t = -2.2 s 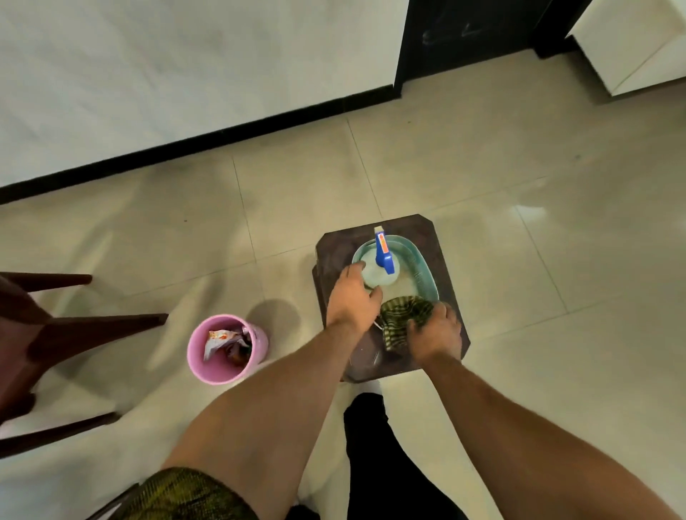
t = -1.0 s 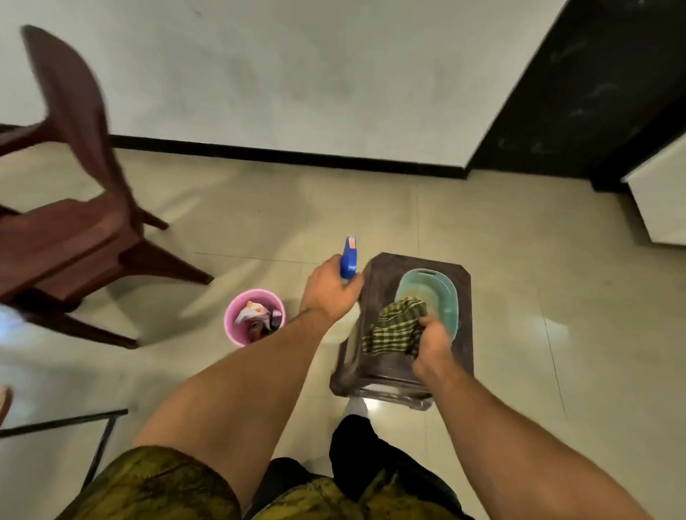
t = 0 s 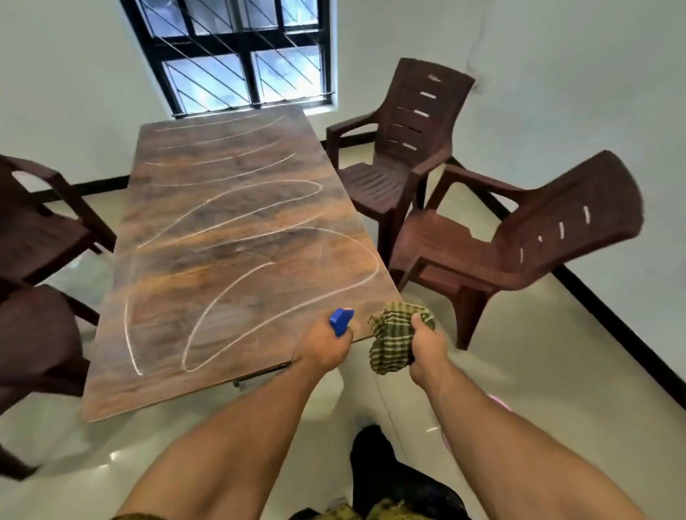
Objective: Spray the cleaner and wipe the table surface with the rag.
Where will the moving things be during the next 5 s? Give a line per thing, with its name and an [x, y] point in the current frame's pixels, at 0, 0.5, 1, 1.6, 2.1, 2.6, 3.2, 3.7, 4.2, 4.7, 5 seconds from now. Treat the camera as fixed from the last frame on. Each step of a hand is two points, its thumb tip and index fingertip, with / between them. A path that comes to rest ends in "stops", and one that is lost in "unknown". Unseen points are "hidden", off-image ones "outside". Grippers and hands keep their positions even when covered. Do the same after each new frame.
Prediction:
white spray bottle with blue nozzle: [332, 354] [343, 286] [323, 265] [315, 282] [290, 316] [273, 308] [240, 313] [169, 368] [130, 375] [118, 386] [74, 388]
green checkered rag: [396, 336] [384, 256] [350, 232] [358, 279] [336, 320] [313, 311] [295, 302] [247, 345] [228, 322] [294, 301] [176, 325]
left hand: [349, 329]/[344, 333] [353, 276]/[350, 276] [332, 249]/[329, 252] [330, 263]/[326, 267] [307, 304]/[298, 306] [291, 289]/[291, 293] [260, 293]/[258, 300] [197, 347]/[190, 355] [163, 347]/[157, 350] [154, 361]/[143, 368] [116, 353]/[110, 358]
right hand: [410, 316]/[407, 320] [388, 238]/[387, 242] [334, 229]/[338, 215] [338, 280]/[344, 263] [311, 337]/[312, 313] [296, 324]/[288, 305] [267, 321]/[260, 300] [209, 369]/[214, 342] [195, 319]/[210, 295] [274, 289]/[297, 280] [146, 324]/[160, 301]

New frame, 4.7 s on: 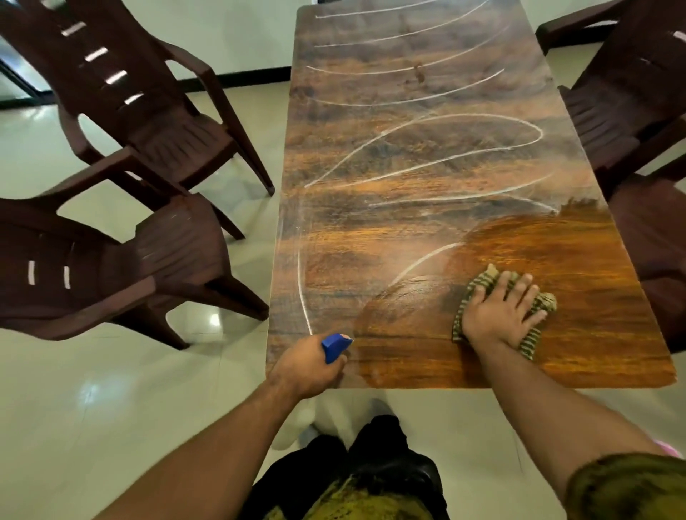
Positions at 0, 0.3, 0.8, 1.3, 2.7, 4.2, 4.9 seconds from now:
white spray bottle with blue nozzle: [316, 381] [274, 367] [221, 374] [196, 358] [207, 235] [357, 167] [462, 146]
green checkered rag: [504, 311] [358, 304] [358, 359] [300, 348] [282, 242] [404, 236] [523, 239]
left hand: [346, 354]/[336, 360] [306, 332]/[300, 335] [257, 346]/[256, 345] [233, 334]/[222, 335] [245, 229]/[227, 225] [390, 183]/[381, 178] [508, 159]/[495, 145]
right hand: [482, 290]/[508, 279] [328, 297]/[339, 268] [332, 329]/[371, 320] [276, 326]/[309, 306] [253, 235]/[280, 218] [406, 217]/[438, 236] [529, 214]/[560, 243]

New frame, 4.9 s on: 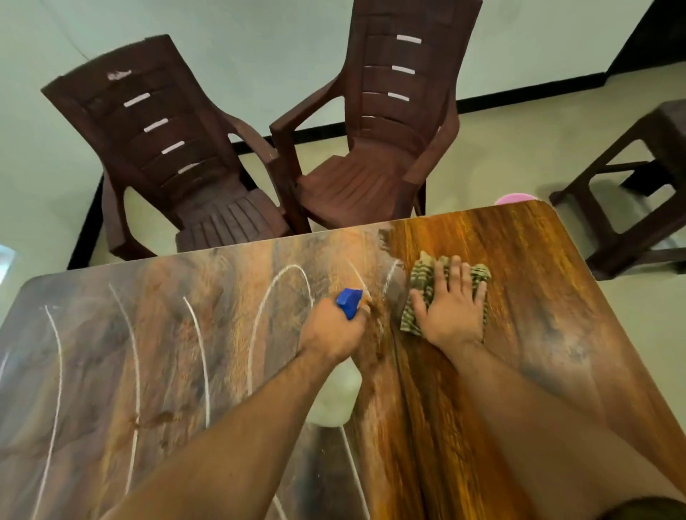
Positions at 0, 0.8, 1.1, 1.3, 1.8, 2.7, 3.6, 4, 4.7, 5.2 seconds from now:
white spray bottle with blue nozzle: [338, 365] [302, 328] [282, 351] [277, 380] [290, 484] outside outside outside outside outside
green checkered rag: [444, 296] [347, 262] [362, 247] [316, 296] [375, 418] outside outside outside outside [310, 511]
left hand: [360, 308]/[346, 323] [327, 270]/[322, 278] [303, 287]/[299, 300] [304, 315]/[299, 327] [328, 413]/[314, 429] outside outside outside outside outside
right hand: [417, 289]/[443, 263] [320, 289]/[306, 259] [335, 238]/[355, 214] [295, 331]/[280, 299] [338, 456]/[331, 404] outside outside outside outside [265, 515]/[287, 458]

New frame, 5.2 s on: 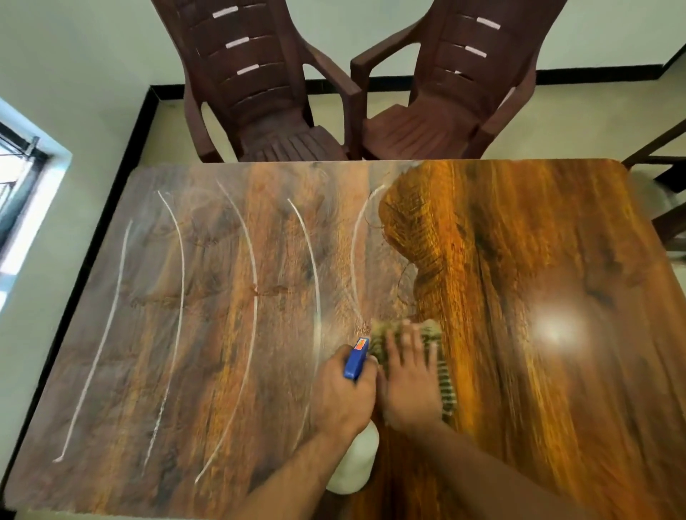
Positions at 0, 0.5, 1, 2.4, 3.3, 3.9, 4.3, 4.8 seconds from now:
white spray bottle with blue nozzle: [353, 423] [359, 340] [347, 261] [277, 267] [228, 456] outside outside outside
green checkered rag: [413, 365] [415, 278] [393, 219] [306, 205] [321, 404] [282, 492] [249, 483] [222, 477]
left hand: [370, 355]/[365, 374] [372, 282]/[368, 299] [366, 203]/[361, 221] [295, 202]/[288, 213] [271, 391]/[272, 401] [225, 490]/[216, 509] [191, 507]/outside [164, 503]/[161, 513]
right hand: [376, 364]/[391, 329] [389, 269]/[408, 245] [367, 214]/[378, 191] [289, 221]/[279, 194] [278, 414]/[292, 370] outside/[247, 468] outside/[206, 480] outside/[178, 484]

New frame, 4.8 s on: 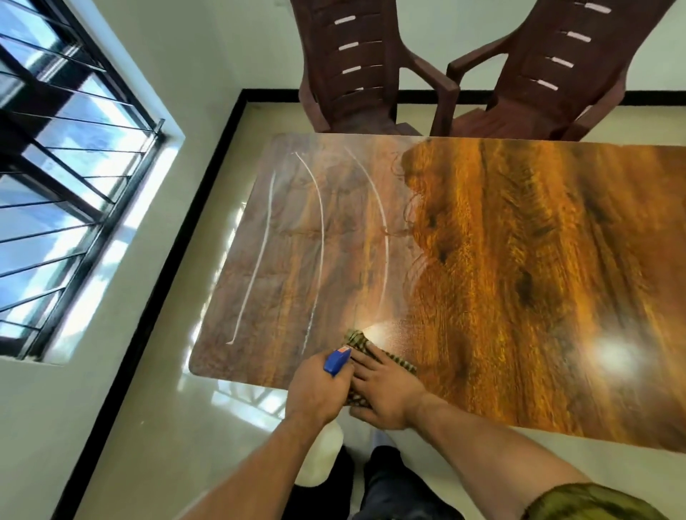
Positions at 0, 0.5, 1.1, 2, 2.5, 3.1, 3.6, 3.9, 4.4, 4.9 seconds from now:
white spray bottle with blue nozzle: [325, 418] [274, 403] [252, 391] [317, 307] [286, 318] [180, 373] [152, 366] [126, 368] [124, 317] [132, 278]
green checkered rag: [373, 366] [336, 360] [325, 369] [437, 268] [398, 287] [283, 364] [222, 351] [284, 353] [262, 325] [237, 350]
left hand: [351, 359]/[350, 366] [307, 350]/[300, 365] [292, 342]/[289, 353] [357, 275]/[344, 284] [325, 285]/[311, 293] [210, 362]/[200, 366] [186, 352]/[179, 357] [175, 341]/[164, 348] [167, 306]/[158, 307] [162, 283]/[167, 286]
right hand: [349, 410]/[334, 368] [294, 389]/[301, 347] [282, 393]/[293, 357] [420, 253]/[450, 246] [376, 276]/[402, 258] [262, 368]/[291, 342] [191, 369]/[216, 336] [268, 329]/[304, 328] [256, 317]/[290, 324] [216, 346]/[240, 368]

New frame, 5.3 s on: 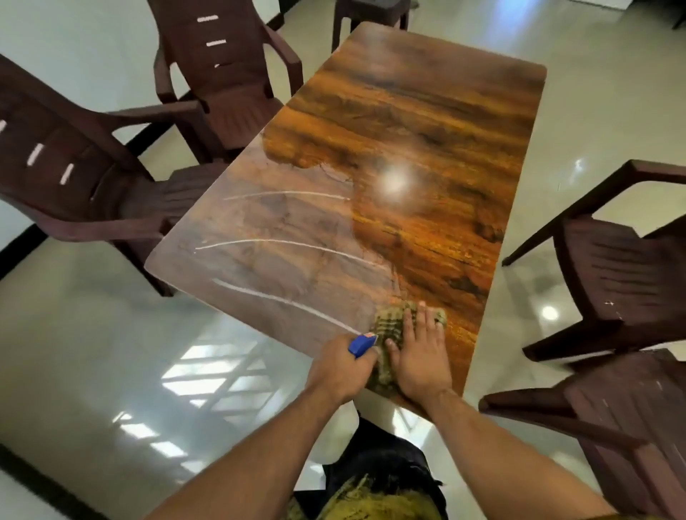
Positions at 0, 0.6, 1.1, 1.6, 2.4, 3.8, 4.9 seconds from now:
white spray bottle with blue nozzle: [344, 397] [339, 321] [323, 329] [281, 333] [261, 337] [135, 323] [233, 215]
green checkered rag: [405, 339] [439, 291] [423, 262] [374, 307] [353, 292] [216, 278] [360, 204]
left hand: [376, 347]/[365, 360] [367, 282]/[358, 287] [364, 289]/[354, 298] [322, 300]/[307, 315] [295, 311]/[278, 326] [177, 290]/[167, 302] [272, 189]/[260, 196]
right hand: [393, 334]/[414, 306] [429, 280]/[459, 268] [409, 247]/[439, 237] [359, 296]/[383, 282] [341, 289]/[369, 274] [199, 300]/[225, 268] [346, 199]/[378, 204]

